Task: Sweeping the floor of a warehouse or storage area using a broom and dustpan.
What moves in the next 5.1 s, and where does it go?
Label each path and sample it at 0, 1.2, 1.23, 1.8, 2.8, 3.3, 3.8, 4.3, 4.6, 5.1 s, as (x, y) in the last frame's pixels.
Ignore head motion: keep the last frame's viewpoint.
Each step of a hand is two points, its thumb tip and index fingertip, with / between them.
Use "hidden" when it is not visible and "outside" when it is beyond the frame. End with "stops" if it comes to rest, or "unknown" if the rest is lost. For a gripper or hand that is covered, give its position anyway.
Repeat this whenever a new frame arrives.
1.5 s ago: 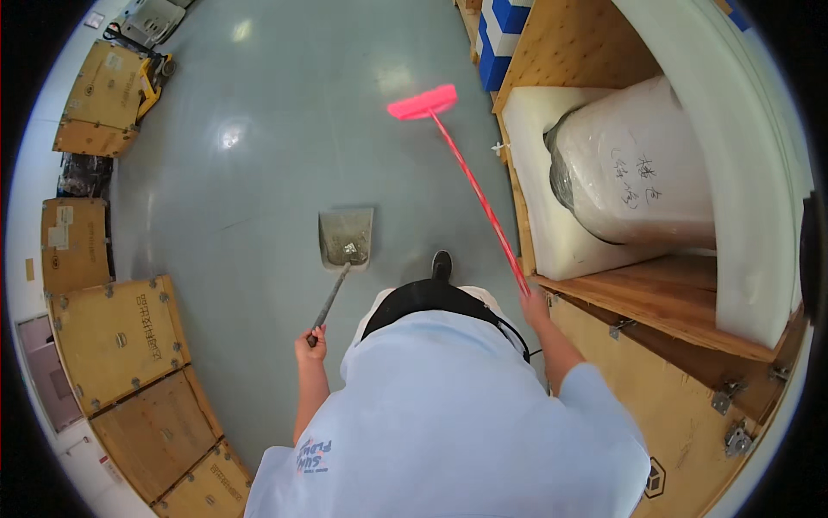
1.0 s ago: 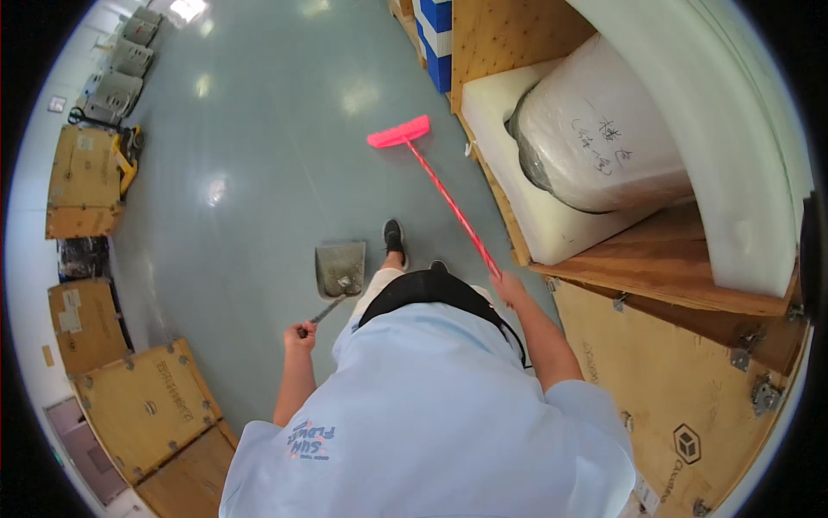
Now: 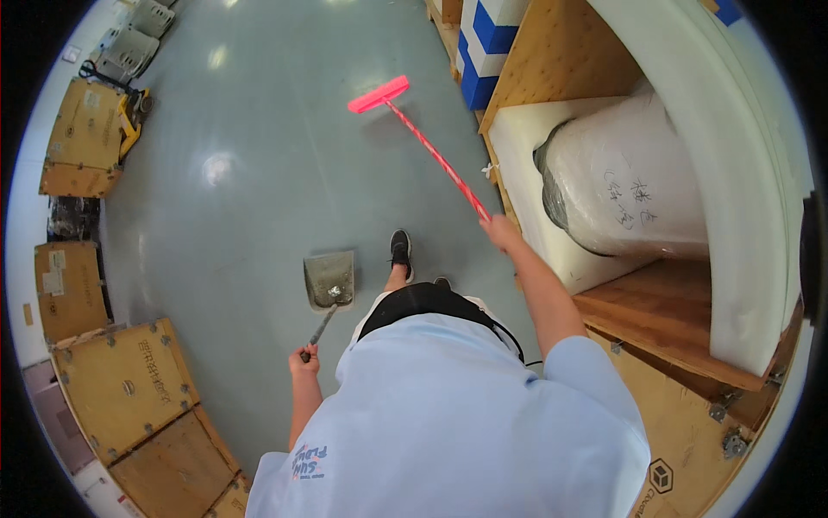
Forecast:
pink broom with red handle: (382, 96) (429, 139) (440, 149) (422, 187) (445, 195) (426, 205) (451, 177) (457, 196) (446, 218) (379, 226)
gray long-handled dustpan: (330, 282) (341, 288) (341, 288) (352, 285) (333, 287) (346, 276) (360, 271) (367, 268) stops
left hand: (303, 348)/(307, 349) (316, 353)/(320, 353) (316, 351)/(320, 351) (314, 347)/(319, 348) (302, 336)/(304, 338) (311, 321)/(311, 323) (318, 316)/(319, 319) (336, 300)/(337, 302) (352, 282)/(354, 282) (348, 281)/(349, 277)
right hand: (484, 225)/(495, 234) (529, 345)/(535, 348) (533, 359)/(538, 361) (532, 386)/(536, 387) (505, 380)/(503, 391) (494, 355)/(501, 349) (490, 301)/(494, 294) (496, 353)/(500, 343) (472, 360)/(475, 356) (483, 391)/(484, 380)

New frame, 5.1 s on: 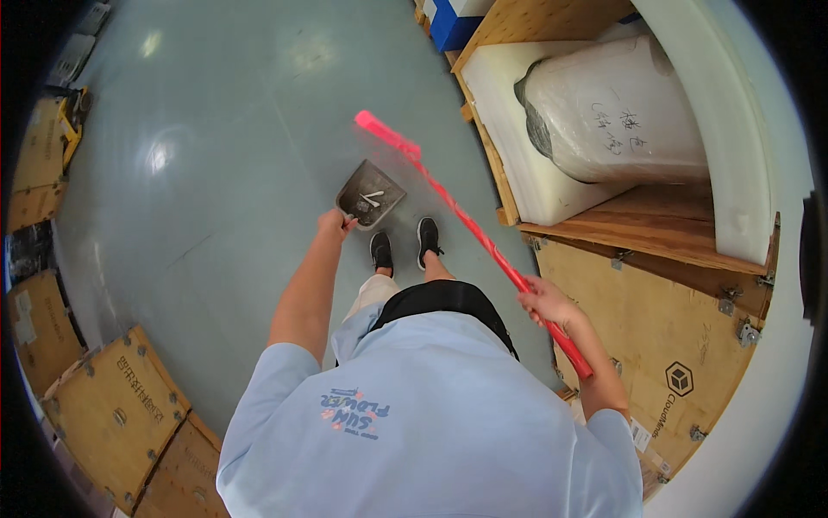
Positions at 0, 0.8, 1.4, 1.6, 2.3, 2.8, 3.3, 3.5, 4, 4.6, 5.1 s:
pink broom with red handle: (393, 139) (435, 141) (357, 194) (332, 165) (320, 201) (361, 140) (378, 215) (370, 271) (354, 324) (373, 216) (325, 136)
gray long-handled dustpan: (369, 197) (361, 204) (344, 216) (347, 212) (327, 225) (331, 245) (358, 310) (365, 321) (364, 331) (332, 335) (306, 308)
left hand: (345, 217)/(345, 213) (327, 237)/(327, 235) (319, 235)/(320, 235) (314, 242)/(315, 241) (310, 255)/(311, 255) (311, 310)/(313, 311) (341, 355)/(344, 356) (351, 353)/(352, 352) (350, 362)/(350, 363) (326, 377)/(328, 379) (315, 372)/(318, 372)
right hand: (524, 297)/(520, 288) (530, 297)/(526, 286) (497, 320)/(494, 316) (502, 309)/(497, 294) (482, 305)/(476, 295) (453, 228)/(453, 219) (494, 310)/(492, 296) (495, 359)/(492, 344) (502, 413)/(498, 394) (517, 364)/(519, 356) (476, 261)/(481, 255)

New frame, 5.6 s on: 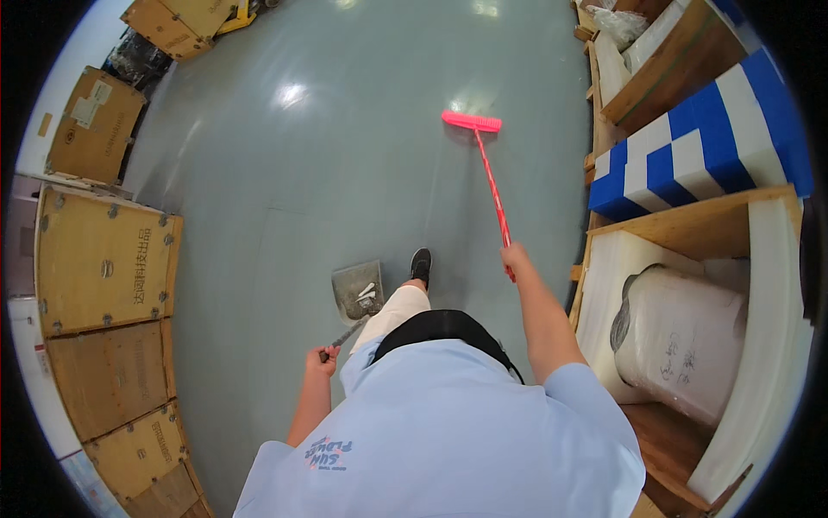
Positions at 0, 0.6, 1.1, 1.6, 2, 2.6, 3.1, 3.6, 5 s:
pink broom with red handle: (472, 123) (506, 157) (528, 102) (554, 101) (579, 163) (591, 179) (551, 95) (533, 136) (488, 19)
gray long-handled dustpan: (358, 293) (368, 193) (400, 165) (414, 164) (442, 148) (458, 125) (449, 131) (419, 157) (431, 95)
left hand: (326, 349)/(328, 351) (324, 250)/(325, 252) (338, 219)/(343, 223) (360, 202)/(362, 204) (381, 175)/(383, 177) (407, 144)/(408, 146) (388, 152)/(391, 156) (376, 187)/(380, 191) (388, 126)/(390, 128)
right hand: (505, 250)/(508, 259) (548, 378)/(554, 382) (545, 252)/(549, 254) (584, 292)/(587, 298) (569, 337)/(572, 344) (569, 346)/(572, 356) (579, 256)/(583, 262) (591, 313)/(594, 315) (548, 98)/(555, 108)

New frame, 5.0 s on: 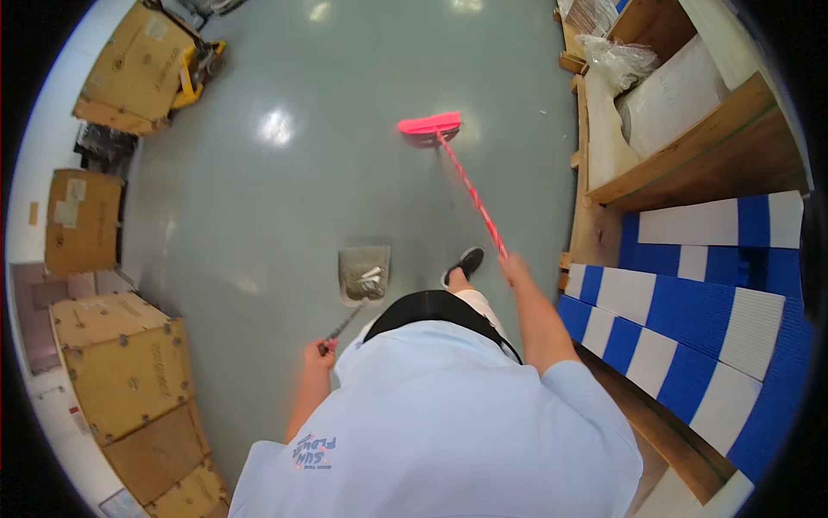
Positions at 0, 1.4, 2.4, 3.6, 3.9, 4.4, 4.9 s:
pink broom with red handle: (432, 126) (543, 153) (524, 70) (561, 88) (571, 69) (533, 16) (563, 13)
gray long-handled dustpan: (364, 276) (428, 145) (401, 153) (433, 104) (457, 98) (445, 92) (435, 106)
left hand: (323, 341)/(325, 344) (368, 172)/(371, 175) (351, 172)/(354, 176) (385, 135)/(388, 135) (394, 122)/(396, 124) (393, 123)/(397, 125) (386, 156)/(390, 158)
right hand: (504, 257)/(512, 265) (544, 371)/(549, 376) (563, 235)/(570, 242) (591, 246)/(595, 254) (591, 209)/(593, 215) (591, 138)/(596, 142) (588, 102)/(591, 110)

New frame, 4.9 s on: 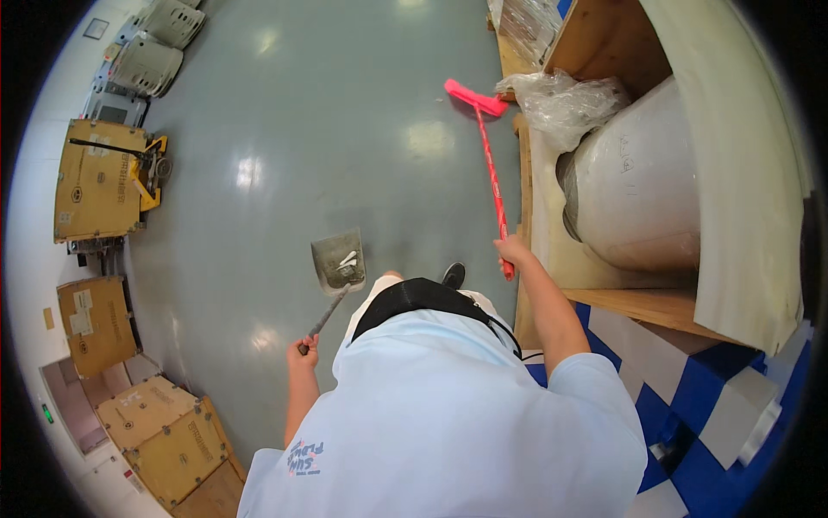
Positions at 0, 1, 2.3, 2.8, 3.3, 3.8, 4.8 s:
pink broom with red handle: (475, 100) (439, 83) (391, 135) (389, 97) (399, 146) (382, 140) (336, 206)
gray long-handled dustpan: (339, 263) (327, 230) (336, 250) (340, 271) (330, 277) (317, 283) (277, 310)
left hand: (302, 340)/(306, 340) (296, 304)/(300, 306) (305, 318)/(309, 320) (306, 328)/(311, 329) (308, 341)/(311, 342) (291, 334)/(294, 335) (262, 343)/(263, 345)
right hand: (501, 243)/(505, 251) (517, 230)/(522, 243) (521, 323)/(528, 321) (468, 217)/(479, 228) (531, 320)/(539, 317) (485, 304)/(493, 306) (428, 364)/(438, 367)

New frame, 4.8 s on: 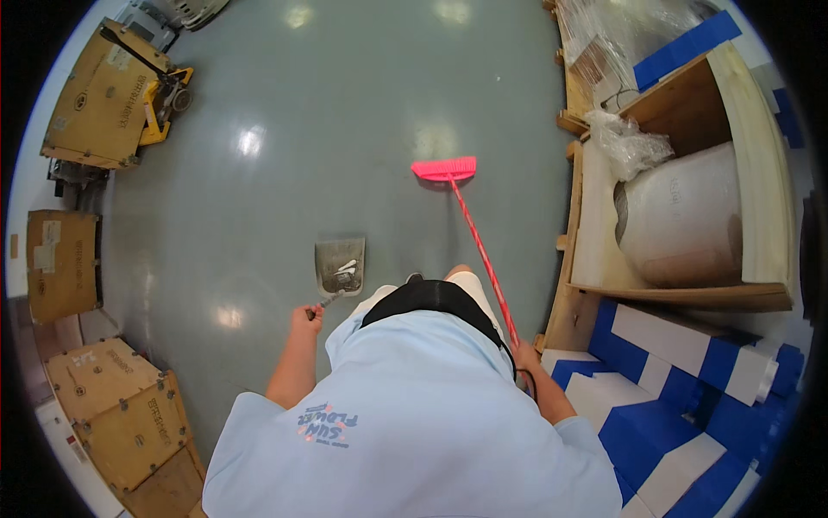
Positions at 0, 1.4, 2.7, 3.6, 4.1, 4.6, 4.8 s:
pink broom with red handle: (446, 171) (272, 96) (304, 23) (479, 12) (485, 16) outside (526, 10)
gray long-handled dustpan: (340, 268) (329, 198) (305, 124) (343, 42) (367, 22) outside outside
left hand: (309, 306)/(311, 308) (315, 259)/(314, 271) (286, 174)/(288, 177) (295, 69)/(296, 70) (310, 33)/(311, 33) (329, 3)/(333, 5) outside
right hand: (514, 343)/(519, 349) (397, 115)/(404, 114) (424, 26)/(435, 29) (552, 108)/(559, 133) (501, 111)/(505, 124) (553, 74)/(560, 89) (588, 114)/(597, 133)

